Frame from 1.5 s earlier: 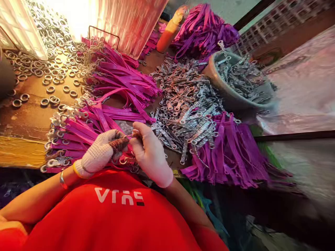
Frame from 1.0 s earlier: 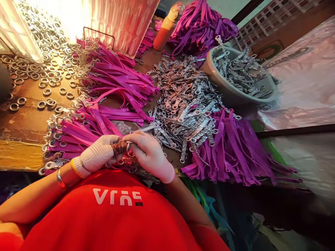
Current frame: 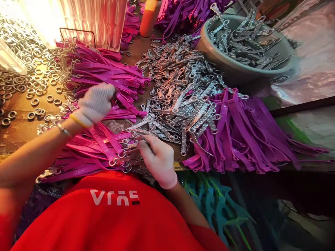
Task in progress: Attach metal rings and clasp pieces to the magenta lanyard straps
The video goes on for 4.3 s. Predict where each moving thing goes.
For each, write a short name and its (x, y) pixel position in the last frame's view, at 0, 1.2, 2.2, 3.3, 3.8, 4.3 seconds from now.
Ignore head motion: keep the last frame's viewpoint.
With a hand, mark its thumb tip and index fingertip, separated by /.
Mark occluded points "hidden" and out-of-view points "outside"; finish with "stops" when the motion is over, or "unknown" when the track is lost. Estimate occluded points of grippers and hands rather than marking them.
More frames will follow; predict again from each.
magenta lanyard strap: hidden (117, 117) hidden (95, 126) (95, 125) (92, 141)
metal ring: (139, 138) (128, 137) (137, 131) (113, 141) (119, 142) (124, 144)
silver clasp piece: (147, 144) (136, 141) (146, 137) hidden hidden hidden
left hand: (112, 103)/(116, 101) (103, 112)/(104, 112) unknown
right hand: (139, 141)/(134, 142) (130, 139)/(126, 137) (141, 135)/(136, 128) (114, 148)/(115, 139) (112, 150)/(116, 148) (121, 153)/(129, 150)

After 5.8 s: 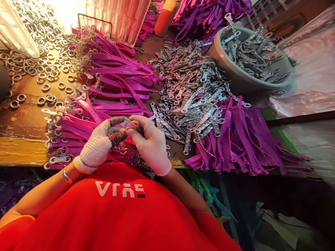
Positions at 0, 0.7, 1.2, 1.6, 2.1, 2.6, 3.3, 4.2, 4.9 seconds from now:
magenta lanyard strap: hidden hidden hidden (144, 109) (95, 110) (93, 115) hidden hidden hidden
metal ring: (128, 128) (124, 127) (149, 120) (146, 123) (128, 121) (127, 128) hidden hidden hidden
metal ring: hidden hidden hidden hidden hidden hidden hidden (123, 126) (126, 132)
silver clasp piece: (136, 126) (148, 126) (155, 126) (153, 128) hidden hidden hidden hidden hidden
silver clasp piece: hidden hidden hidden hidden hidden hidden (149, 136) (132, 126) (144, 127)
right hand: (131, 130)/(128, 119) (125, 129)/(126, 134) (150, 124)/(144, 123) (150, 126)/(143, 120) (134, 127)/(129, 120) (127, 136)/(126, 124) (150, 123)/(152, 123) (126, 128)/(124, 121) (126, 137)/(127, 142)

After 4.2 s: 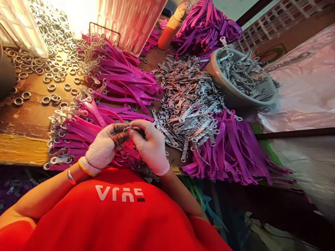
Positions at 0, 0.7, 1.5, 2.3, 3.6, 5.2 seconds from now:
magenta lanyard strap: hidden hidden (134, 113) (103, 106) (98, 112) hidden
metal ring: (129, 130) (131, 136) (154, 128) (136, 124) (133, 126) hidden
silver clasp piece: (138, 131) (149, 132) (160, 133) hidden hidden hidden
left hand: (130, 132)/(127, 126) (135, 138)/(131, 129) (126, 107)/(125, 104) (134, 115)/(128, 122) (130, 128)/(127, 134) (105, 115)/(111, 107)
right hand: (132, 132)/(130, 125) (130, 141)/(131, 146) (158, 130)/(152, 124) (140, 126)/(133, 118) (129, 134)/(130, 118) (163, 115)/(162, 117)

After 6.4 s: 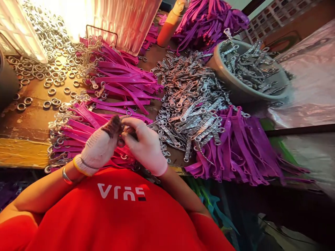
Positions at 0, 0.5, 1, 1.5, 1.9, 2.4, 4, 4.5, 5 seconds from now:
magenta lanyard strap: hidden hidden hidden hidden hidden (145, 119) (121, 132) hidden hidden
metal ring: (121, 128) (131, 135) (144, 127) (166, 127) (160, 127) (146, 131) hidden hidden hidden
silver clasp piece: (131, 132) (146, 133) (160, 134) (172, 135) (165, 134) hidden hidden hidden hidden
silver clasp piece: hidden hidden hidden hidden hidden hidden hidden (158, 125) (132, 142)
right hand: (125, 134)/(119, 122) (128, 138)/(126, 137) (140, 134)/(140, 132) (169, 129)/(162, 127) (162, 131)/(156, 126) (150, 132)/(143, 125) (140, 148)/(146, 145) (159, 126)/(158, 125) (125, 144)/(121, 130)

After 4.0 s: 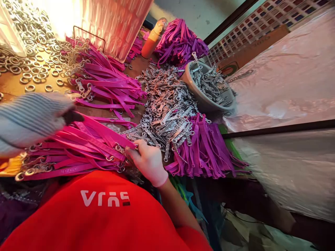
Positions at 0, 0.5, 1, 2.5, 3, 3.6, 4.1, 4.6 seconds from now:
magenta lanyard strap: hidden hidden hidden hidden hidden (119, 99) (85, 121) (87, 124)
metal ring: hidden hidden (111, 139) (114, 148) (144, 134) (131, 134) (117, 136) (118, 138)
silver clasp piece: hidden (141, 128) (117, 144) hidden (150, 141) (138, 139) hidden hidden
right hand: (124, 150)/(130, 147) (143, 129)/(142, 129) (110, 146)/(107, 132) (113, 151)/(116, 150) (145, 138)/(140, 134) (134, 137)/(128, 128) (120, 140)/(117, 133) (114, 145)/(115, 133)

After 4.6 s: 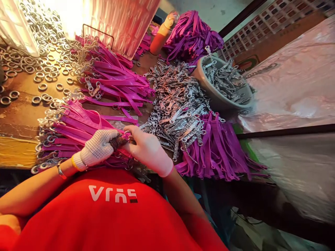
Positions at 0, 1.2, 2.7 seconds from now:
left hand: (123, 140)/(123, 144) (117, 145)/(120, 147) (115, 119)/(117, 121)
right hand: (123, 142)/(124, 130) (126, 142)/(130, 138) (164, 133)/(162, 130)

